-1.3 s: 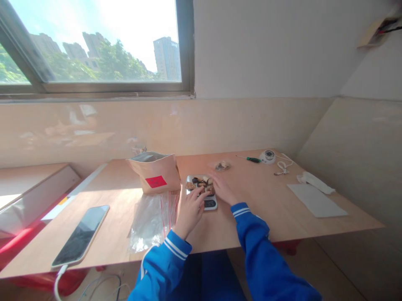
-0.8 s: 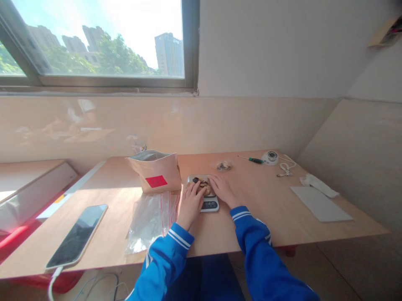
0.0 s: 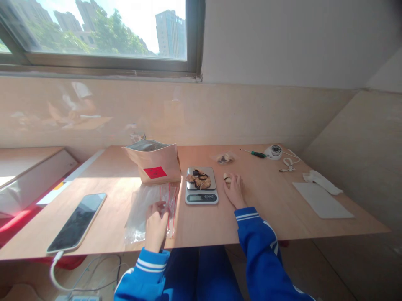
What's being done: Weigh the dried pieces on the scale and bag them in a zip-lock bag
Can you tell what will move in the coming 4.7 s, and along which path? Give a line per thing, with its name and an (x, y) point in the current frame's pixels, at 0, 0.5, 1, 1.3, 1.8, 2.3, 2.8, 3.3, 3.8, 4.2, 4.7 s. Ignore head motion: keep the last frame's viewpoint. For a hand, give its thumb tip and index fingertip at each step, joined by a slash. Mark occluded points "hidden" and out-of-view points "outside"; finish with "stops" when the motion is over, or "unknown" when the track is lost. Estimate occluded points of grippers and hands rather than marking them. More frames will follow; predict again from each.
tan oval dried slice: (231, 189) (231, 189) (231, 189) (231, 189) (231, 189) (231, 189) (231, 189) (230, 190) (231, 188) (216, 168) (209, 174)
dark brown dried slice: hidden (203, 184) (200, 183) (205, 175) (247, 184) stops
blackish curled dried piece: (190, 179) (190, 179) (190, 179) (190, 179) (190, 179) (180, 182) (191, 182) (189, 184) stops
left hand: (166, 208)/(166, 205) (162, 209)/(164, 205) (162, 210)/(165, 206) (162, 210)/(165, 206) (162, 209)/(163, 204) (181, 186)/(180, 180) (194, 184)/(193, 175) (165, 203)/(169, 202) stops
right hand: (226, 181)/(228, 174) (226, 181)/(226, 176) (197, 184)/(200, 180) (203, 173)/(204, 172) (243, 187)/(246, 180) (232, 192)/(229, 186) (235, 190)/(229, 185) (234, 190)/(229, 186) (234, 190)/(231, 186) (218, 171)/(215, 170) (226, 193)/(220, 196)

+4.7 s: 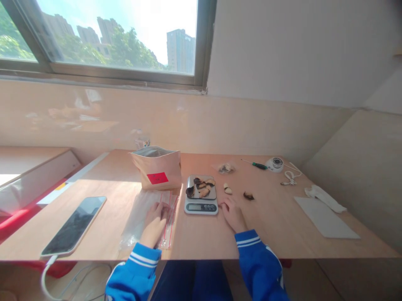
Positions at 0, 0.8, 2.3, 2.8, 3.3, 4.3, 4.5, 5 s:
clear zip-lock bag: hidden (155, 217) (168, 204) (177, 212) (187, 209) (185, 207) (185, 207) (188, 210)
large tan dried slices: (204, 192) (204, 192) (204, 192) (204, 192) (204, 192) (206, 186) (211, 186) (204, 180)
left hand: (165, 209)/(169, 210) (160, 211)/(157, 215) (184, 217)/(184, 212) (186, 215)/(186, 222) (171, 208)/(170, 218) (172, 207)/(173, 217) (173, 207)/(174, 218) (176, 206)/(178, 218)
right hand: (226, 203)/(220, 206) (229, 202)/(222, 204) (187, 214)/(186, 215) (183, 218)/(188, 222) (210, 195)/(206, 196) (204, 184)/(207, 185) (209, 183)/(208, 185) (202, 167)/(200, 180)

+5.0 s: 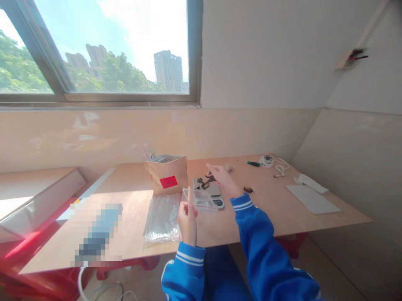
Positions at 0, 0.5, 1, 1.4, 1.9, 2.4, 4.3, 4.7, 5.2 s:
clear zip-lock bag: (200, 203) (195, 208) (192, 206) (192, 206) (191, 207) (187, 206) (207, 214) stops
large tan dried slices: (210, 178) (196, 198) (188, 203) (186, 205) (186, 205) (182, 205) (206, 216) (206, 220) (206, 221)
bunch of dark dried pieces: (202, 183) (201, 184) (200, 184) (204, 184) (191, 201) (188, 204) (199, 219) (197, 221) (197, 222)
left hand: (191, 201)/(193, 212) (187, 202)/(189, 210) (184, 206)/(187, 215) (184, 205)/(186, 213) (185, 205)/(186, 213) (181, 207)/(183, 217) (190, 201)/(191, 202) stops
right hand: (207, 167)/(207, 178) (202, 178)/(200, 185) (199, 189)/(204, 185) (208, 182)/(207, 184) (195, 192)/(190, 186) (202, 184)/(199, 182) (225, 201)/(219, 203) stops

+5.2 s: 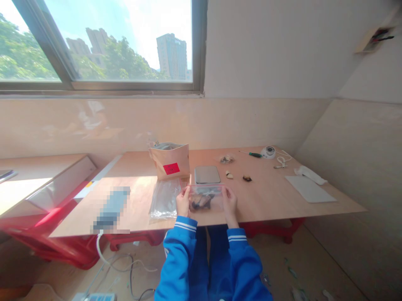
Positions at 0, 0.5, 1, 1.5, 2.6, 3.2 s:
left hand: (190, 187)/(190, 188) (194, 187)/(195, 187) (193, 187)/(193, 189) (196, 188)/(196, 189) (200, 189)/(200, 192) (197, 189)/(196, 190)
right hand: (223, 187)/(220, 189) (221, 187)/(219, 189) (222, 187)/(220, 188) (218, 189)/(217, 189) (219, 191)/(219, 189) (199, 187)/(200, 190)

